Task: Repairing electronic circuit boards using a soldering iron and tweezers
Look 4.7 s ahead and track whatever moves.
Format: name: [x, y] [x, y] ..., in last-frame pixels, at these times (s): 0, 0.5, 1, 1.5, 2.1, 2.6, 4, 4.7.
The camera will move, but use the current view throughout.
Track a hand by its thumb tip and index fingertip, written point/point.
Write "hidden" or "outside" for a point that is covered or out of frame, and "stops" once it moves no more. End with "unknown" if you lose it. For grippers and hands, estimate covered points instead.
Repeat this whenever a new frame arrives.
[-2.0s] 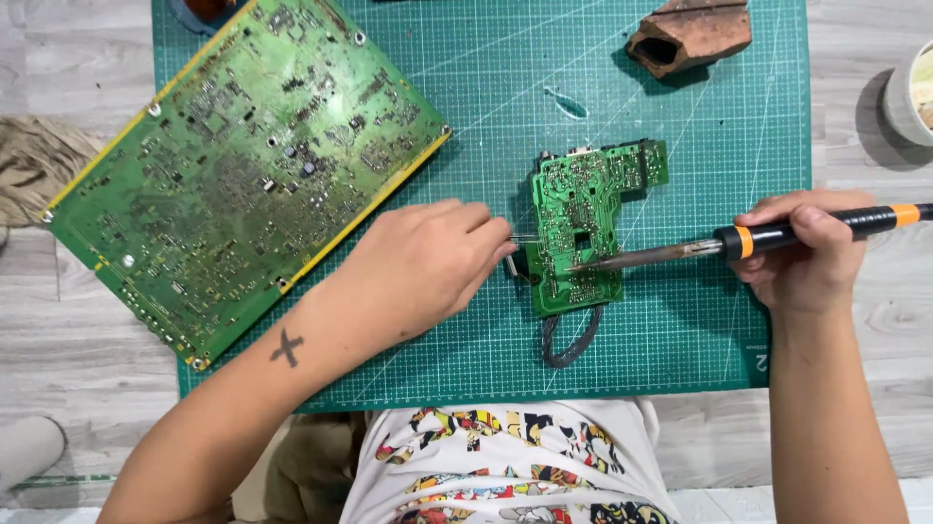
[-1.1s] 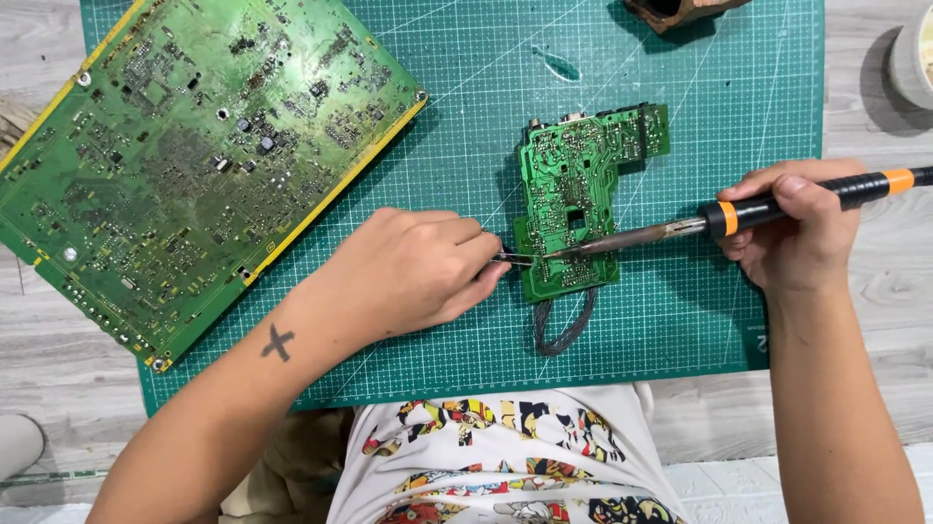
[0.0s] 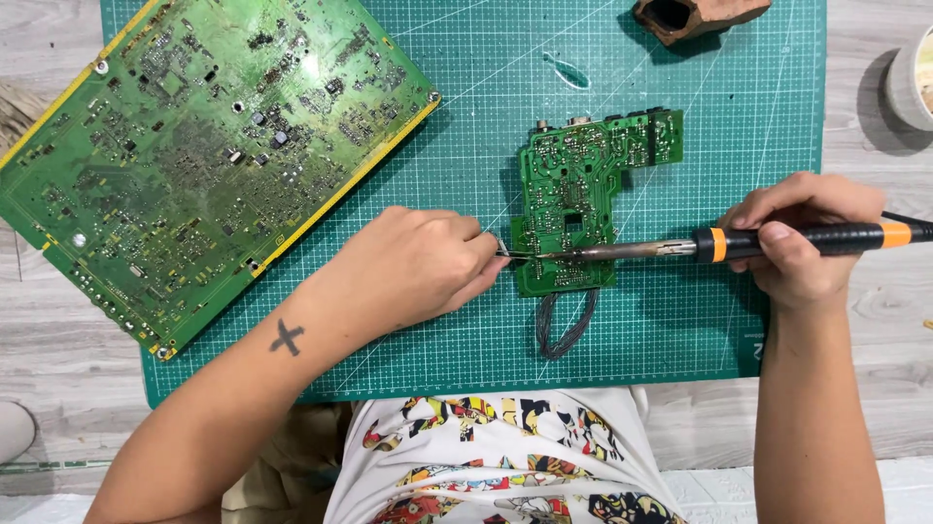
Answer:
black and orange soldering iron: [730, 245] [727, 241] [731, 237] [731, 227] [738, 219] stops
metal tweezers: [509, 255] [507, 250] [505, 251] [503, 248] [505, 227] [502, 234] [494, 198] [510, 246]
left hand: [497, 251]/[464, 257] [493, 245]/[456, 258] [489, 246]/[452, 259] [493, 240]/[456, 253] [484, 231]/[466, 221] [488, 239]/[461, 226] [482, 206]/[475, 181] [490, 240]/[461, 244]
right hand: [767, 230]/[752, 219] [766, 225]/[755, 221] [774, 221]/[755, 220] [775, 207]/[756, 208] [780, 198]/[761, 199] stops

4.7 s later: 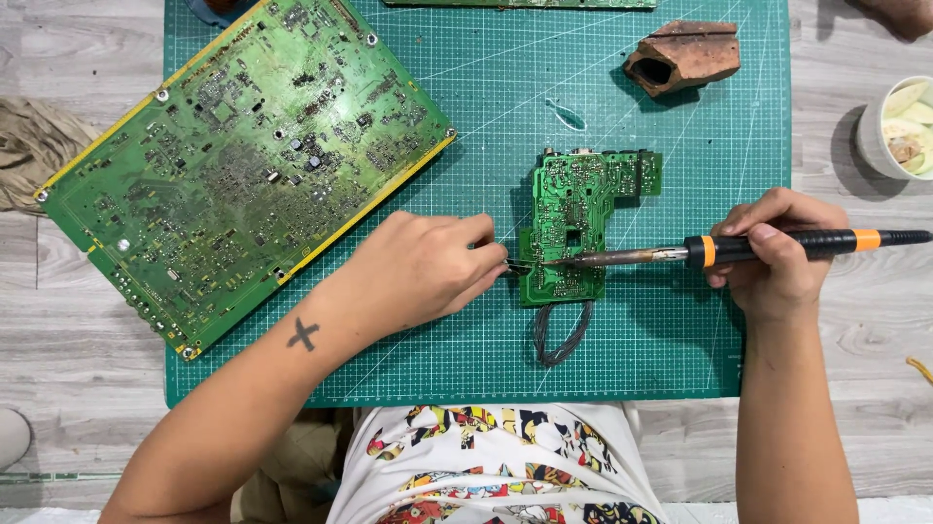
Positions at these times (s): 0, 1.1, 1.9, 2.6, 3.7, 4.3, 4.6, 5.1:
black and orange soldering iron: [722, 250] [711, 260] [709, 263] [707, 263] [706, 276] [707, 269] stops
right hand: [759, 236]/[740, 233] [743, 250]/[730, 249] [745, 252]/[732, 251] [734, 246]/[735, 255] [728, 273]/[725, 263] [741, 262]/[728, 249] stops

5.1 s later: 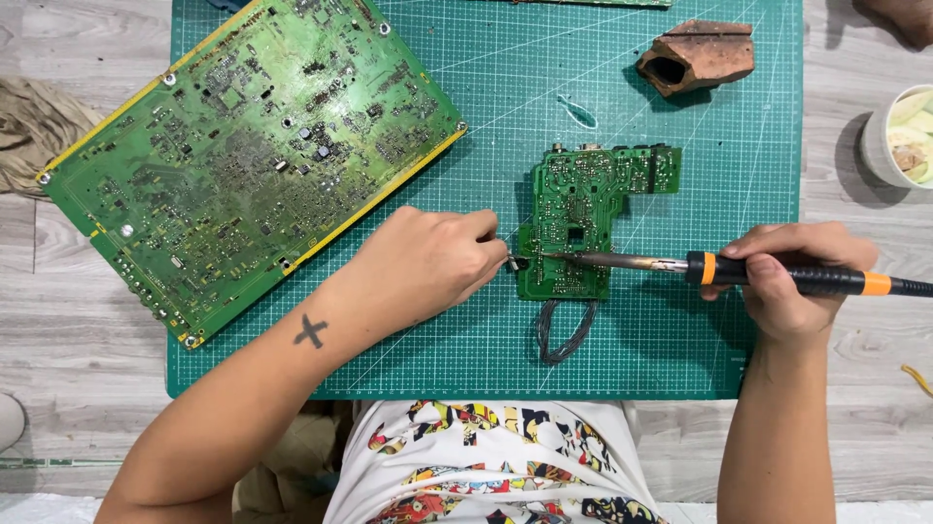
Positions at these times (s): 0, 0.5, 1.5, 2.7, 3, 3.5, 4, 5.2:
black and orange soldering iron: [722, 269] [719, 273] [721, 254] [723, 232] [723, 230] [724, 225] [724, 238] [724, 251]
right hand: [758, 265]/[745, 249] [752, 265]/[739, 252] [746, 238]/[743, 235] [759, 199]/[743, 204] [760, 193]/[743, 204] [762, 186]/[747, 197] [747, 224]/[745, 221] [737, 269]/[752, 241]

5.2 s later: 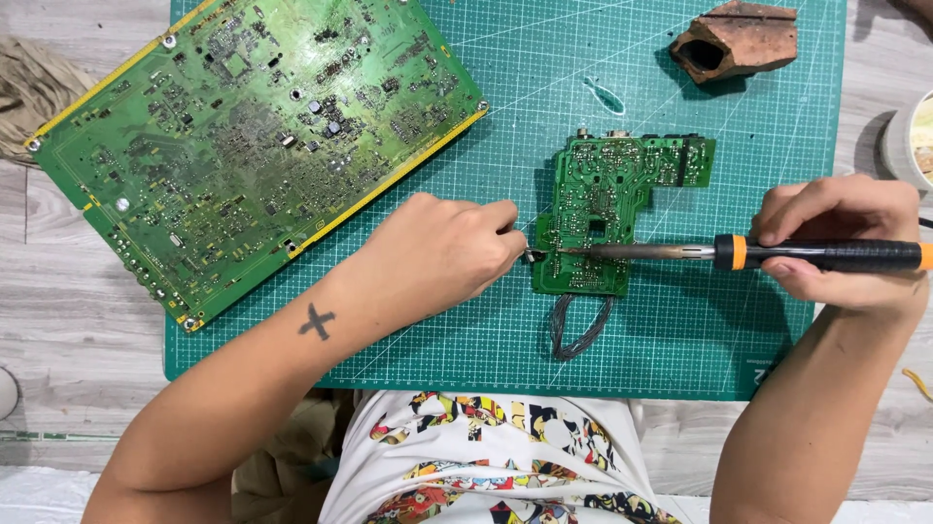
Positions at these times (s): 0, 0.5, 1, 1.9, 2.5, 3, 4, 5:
black and orange soldering iron: [752, 252] [751, 252] [750, 235] outside outside outside [856, 100] [844, 142]
metal tweezers: [534, 249] [533, 249] [533, 247] [524, 177] [699, 127] hidden hidden [480, 339]
small L-shaped green circuit board with black wires: [598, 208] [598, 208] [598, 208] [598, 208] [595, 211] [577, 169] [611, 248] [556, 268]
left hand: [499, 239]/[485, 248] [498, 241]/[485, 246] [499, 241]/[486, 246] [487, 182]/[473, 174] [681, 135]/[676, 118] [688, 178]/[679, 187] [560, 296]/[525, 294] [479, 344]/[484, 316]
right hand: [766, 271]/[784, 243] [765, 278]/[767, 255] [768, 236]/[757, 206] outside outside outside outside/[927, 68] outside

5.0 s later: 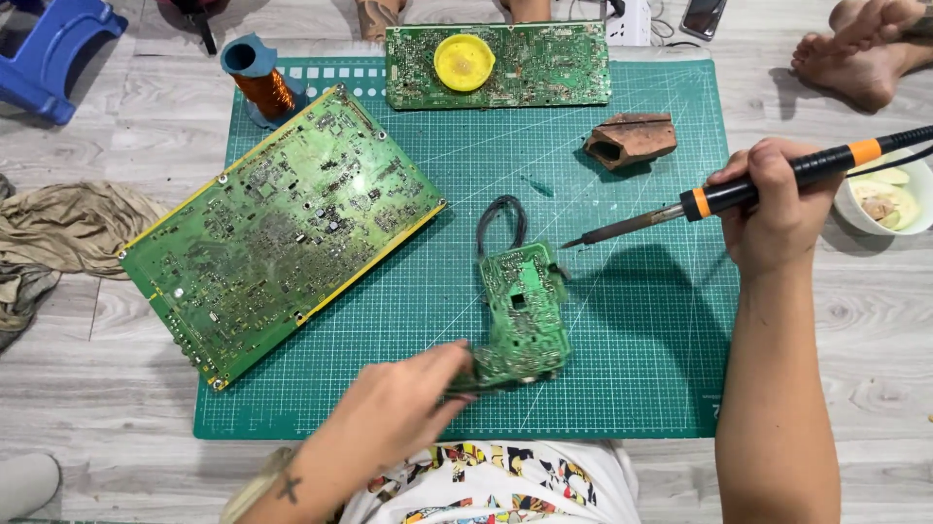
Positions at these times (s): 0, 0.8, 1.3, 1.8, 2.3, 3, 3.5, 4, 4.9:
black and orange soldering iron: [717, 198] [681, 213] [680, 212] [677, 219] [677, 218] [676, 216] [673, 220] [671, 233] [655, 247]
metal tweezers: [461, 381] [522, 273] stops
left hand: [461, 388]/[462, 359] [509, 269]/[478, 270] [506, 268]/[489, 262] [496, 264]/[485, 267] [495, 263]/[486, 266] [492, 268]/[486, 269] stops
right hand: [767, 154]/[763, 150] [712, 168]/[698, 188] [710, 169]/[698, 186] [704, 187]/[693, 191] [703, 188]/[695, 193] [697, 176]/[686, 193] [697, 182]/[691, 200] [692, 199]/[689, 207] [670, 209]/[671, 226]

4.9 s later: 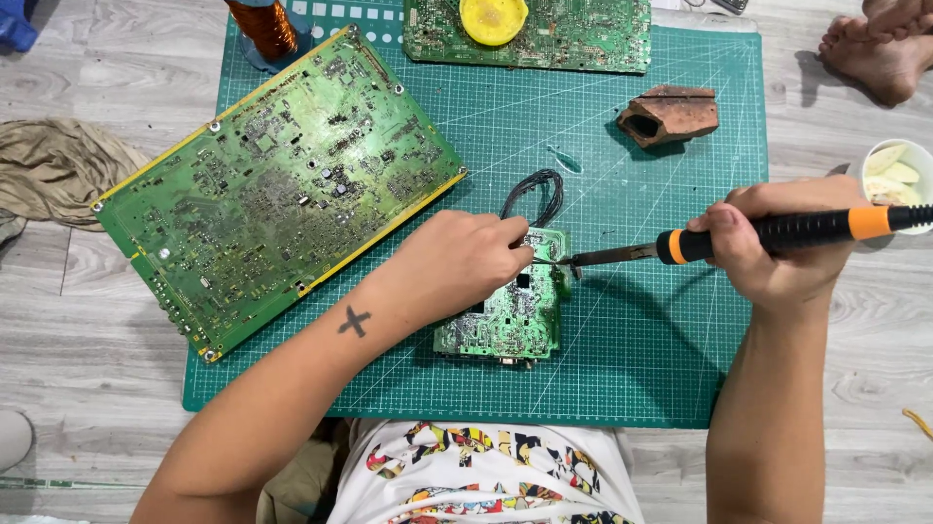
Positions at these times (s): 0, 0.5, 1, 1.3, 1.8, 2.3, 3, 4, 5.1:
black and orange soldering iron: [694, 245] [747, 263] [742, 279] [736, 277] [736, 277] [762, 287] [753, 298] [737, 187] [708, 188]
metal tweezers: [539, 259] [535, 245] [527, 238] [486, 264] [456, 320] [449, 322] [452, 327] [442, 298] [517, 240]
small L-shaped green circuit board with black wires: [519, 298] [519, 298] [519, 298] [519, 298] [521, 298] [523, 300] [522, 302] [498, 281] [498, 281]
left hand: [508, 255]/[502, 257] [503, 244]/[494, 246] [505, 240]/[492, 228] [489, 297]/[471, 266] [466, 362]/[461, 302] [456, 349]/[457, 305] [453, 351]/[454, 311] [455, 362]/[444, 272] [499, 236]/[497, 224]
right hand: [717, 205]/[714, 223] [807, 230]/[785, 244] [795, 255]/[773, 274] [785, 254]/[756, 270] [788, 248]/[767, 265] [828, 273]/[791, 279] [820, 280]/[785, 289] [785, 166]/[736, 167] [712, 163]/[702, 182]

